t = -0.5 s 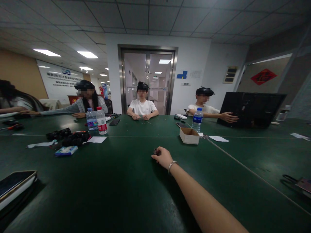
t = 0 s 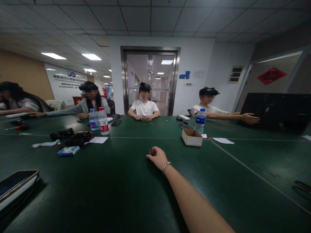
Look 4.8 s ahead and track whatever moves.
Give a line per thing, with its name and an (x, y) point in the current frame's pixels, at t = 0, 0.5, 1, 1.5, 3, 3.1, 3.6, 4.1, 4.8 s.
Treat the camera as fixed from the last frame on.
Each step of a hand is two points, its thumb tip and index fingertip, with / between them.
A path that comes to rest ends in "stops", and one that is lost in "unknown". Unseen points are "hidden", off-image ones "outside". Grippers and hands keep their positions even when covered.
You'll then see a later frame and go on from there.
right hand: (147, 156)/(151, 153) (149, 155)/(149, 151) (150, 156)/(149, 151) (152, 154)/(150, 149) (151, 154)/(152, 148) (151, 154)/(153, 148) (152, 150)/(153, 147) (154, 146)/(154, 149) (152, 152)/(153, 147)

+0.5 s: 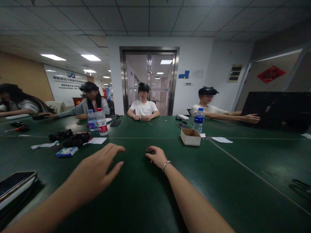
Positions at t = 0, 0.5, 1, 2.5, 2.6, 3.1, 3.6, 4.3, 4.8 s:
left hand: (127, 161)/(129, 150) (146, 151)/(150, 149) (146, 150)/(146, 150) (146, 147)/(146, 152) (146, 146)/(146, 152) (148, 147)/(147, 154) (149, 151)/(147, 148) (147, 146)/(146, 152) (148, 149)/(147, 149)
right hand: (146, 155)/(146, 151) (148, 156)/(147, 151) (149, 155)/(148, 149) (149, 154)/(150, 148) (149, 154)/(150, 148) (150, 150)/(151, 147) (151, 146)/(152, 149) (150, 152)/(151, 147) (150, 147)/(151, 149)

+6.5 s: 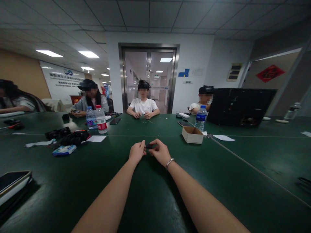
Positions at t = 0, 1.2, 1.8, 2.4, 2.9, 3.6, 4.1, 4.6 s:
left hand: (145, 141)/(146, 150) (145, 143)/(145, 152) (147, 143)/(147, 149) (147, 143)/(147, 149) (146, 140)/(146, 150) (146, 141)/(144, 151) (148, 143)/(146, 152) (150, 148)/(149, 144)
right hand: (150, 151)/(151, 145) (150, 150)/(150, 146) (150, 148)/(151, 148) (150, 148)/(152, 145) (150, 150)/(152, 144) (150, 151)/(152, 145) (151, 150)/(151, 145) (153, 143)/(153, 147)

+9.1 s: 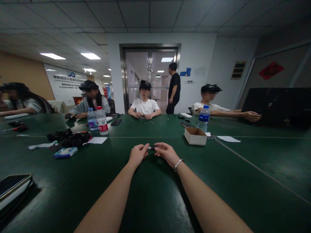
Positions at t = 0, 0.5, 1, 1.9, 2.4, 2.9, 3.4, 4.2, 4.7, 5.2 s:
left hand: (149, 145)/(148, 151) (149, 144)/(148, 150) (149, 146)/(149, 148) (151, 150)/(150, 146) (151, 147)/(149, 144) (150, 146)/(149, 146) (150, 146)/(149, 147) (152, 150)/(150, 149) (151, 148)/(149, 153) (149, 144)/(148, 153)

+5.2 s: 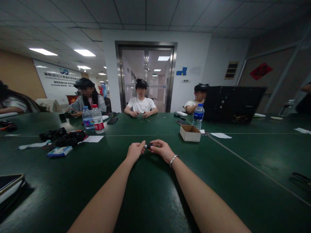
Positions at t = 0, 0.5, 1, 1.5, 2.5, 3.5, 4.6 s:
left hand: (145, 141)/(144, 150) (144, 140)/(144, 151) (144, 141)/(144, 151) (148, 144)/(146, 147) (149, 148)/(146, 144) (148, 146)/(147, 148) (146, 143)/(147, 148)

